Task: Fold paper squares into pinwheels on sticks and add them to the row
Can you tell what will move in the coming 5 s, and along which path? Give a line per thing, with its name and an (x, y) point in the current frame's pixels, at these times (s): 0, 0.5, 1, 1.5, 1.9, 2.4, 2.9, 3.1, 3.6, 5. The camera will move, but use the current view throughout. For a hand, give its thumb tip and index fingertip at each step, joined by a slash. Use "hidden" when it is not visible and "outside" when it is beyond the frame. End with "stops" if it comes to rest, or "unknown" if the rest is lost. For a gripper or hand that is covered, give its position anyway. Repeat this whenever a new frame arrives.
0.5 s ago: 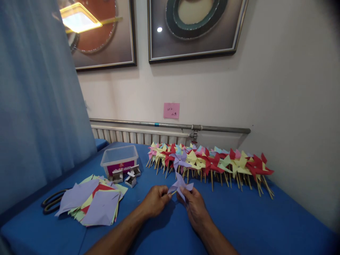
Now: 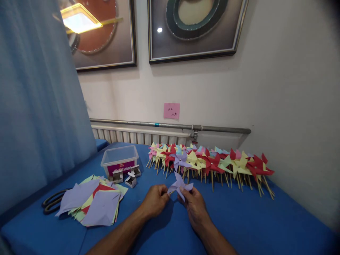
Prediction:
thin wooden stick: (170, 195) (170, 195) (170, 196) (170, 196) (159, 183) (156, 181) (162, 185) (164, 188) (167, 190) (168, 192)
left hand: (169, 193)/(166, 198) (170, 193)/(165, 198) (170, 195)/(165, 199) (170, 196)/(165, 200) (162, 179)/(157, 184) (161, 184)/(161, 182) (163, 189)/(164, 186) (164, 191)/(166, 190) (167, 191)/(166, 194) (167, 193)/(166, 196)

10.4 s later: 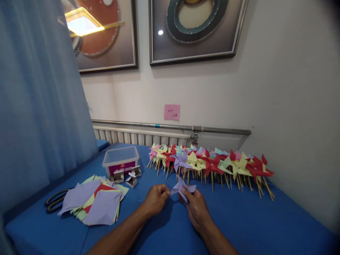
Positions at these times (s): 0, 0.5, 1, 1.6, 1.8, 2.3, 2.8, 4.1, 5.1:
purple paper pinwheel: (182, 188) (182, 188) (182, 188) (182, 187) (182, 186) (171, 176) (167, 172) (240, 169) (239, 167)
thin wooden stick: (171, 194) (171, 194) (171, 195) (171, 195) (171, 196) (166, 198) (168, 196) (242, 188) (242, 188)
left hand: (169, 192)/(169, 197) (169, 193)/(169, 197) (169, 193)/(169, 198) (170, 193)/(170, 197) (169, 194)/(170, 198) (170, 191)/(166, 193) (170, 187)/(166, 190) (171, 195)/(167, 197) (171, 195)/(167, 197)
right hand: (180, 187)/(184, 187) (180, 187)/(184, 188) (180, 187)/(183, 187) (181, 187)/(184, 187) (181, 187)/(184, 186) (182, 182)/(184, 183) (168, 200)/(168, 204) (244, 192)/(240, 195) (245, 192)/(241, 195)

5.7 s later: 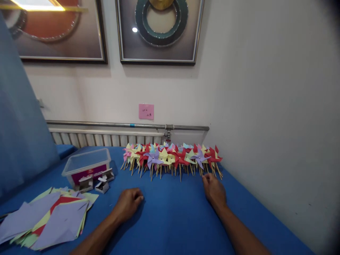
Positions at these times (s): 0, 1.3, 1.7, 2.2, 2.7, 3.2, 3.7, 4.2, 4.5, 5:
purple paper square: (62, 224) (66, 219) (78, 200) (151, 180) (151, 185) (150, 190) (151, 191) (150, 193) stops
left hand: (141, 197)/(141, 201) (59, 231)/(53, 223) (73, 211)/(73, 202) (146, 178)/(156, 188) (149, 187)/(147, 186) (147, 186)/(142, 189) (146, 183)/(143, 188) (144, 183)/(141, 185) (144, 183)/(139, 186) (143, 186)/(142, 186)
right hand: (203, 175)/(201, 178) (137, 206)/(138, 213) (135, 202)/(136, 207) (156, 179)/(150, 181) (156, 180)/(154, 182) (151, 185)/(150, 184) (151, 185)/(150, 186) (150, 188)/(152, 185) (150, 186)/(149, 185) (148, 187)/(147, 188)

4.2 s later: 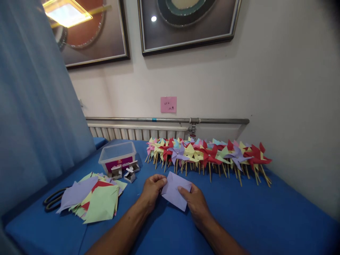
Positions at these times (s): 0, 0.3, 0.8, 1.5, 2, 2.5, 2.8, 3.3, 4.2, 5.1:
left hand: (170, 179)/(166, 180) (170, 179)/(165, 181) (169, 182)/(168, 181) (171, 189)/(175, 189) (173, 185)/(168, 189) (174, 183)/(168, 188) (173, 183)/(167, 189) (174, 185)/(167, 189) (174, 184)/(167, 191) (175, 188)/(168, 190)

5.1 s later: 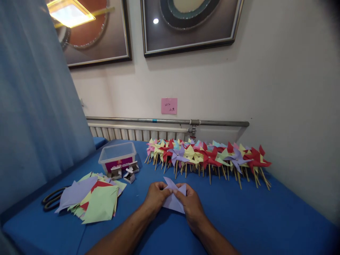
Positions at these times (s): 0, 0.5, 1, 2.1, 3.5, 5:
purple paper square: (174, 195) (172, 193) (169, 190) (172, 193) (169, 184) (173, 189)
right hand: (172, 187)/(175, 187) (175, 184)/(174, 185) (172, 188)/(171, 183) (172, 186)/(175, 179) (173, 187)/(175, 196) (172, 186)/(171, 184)

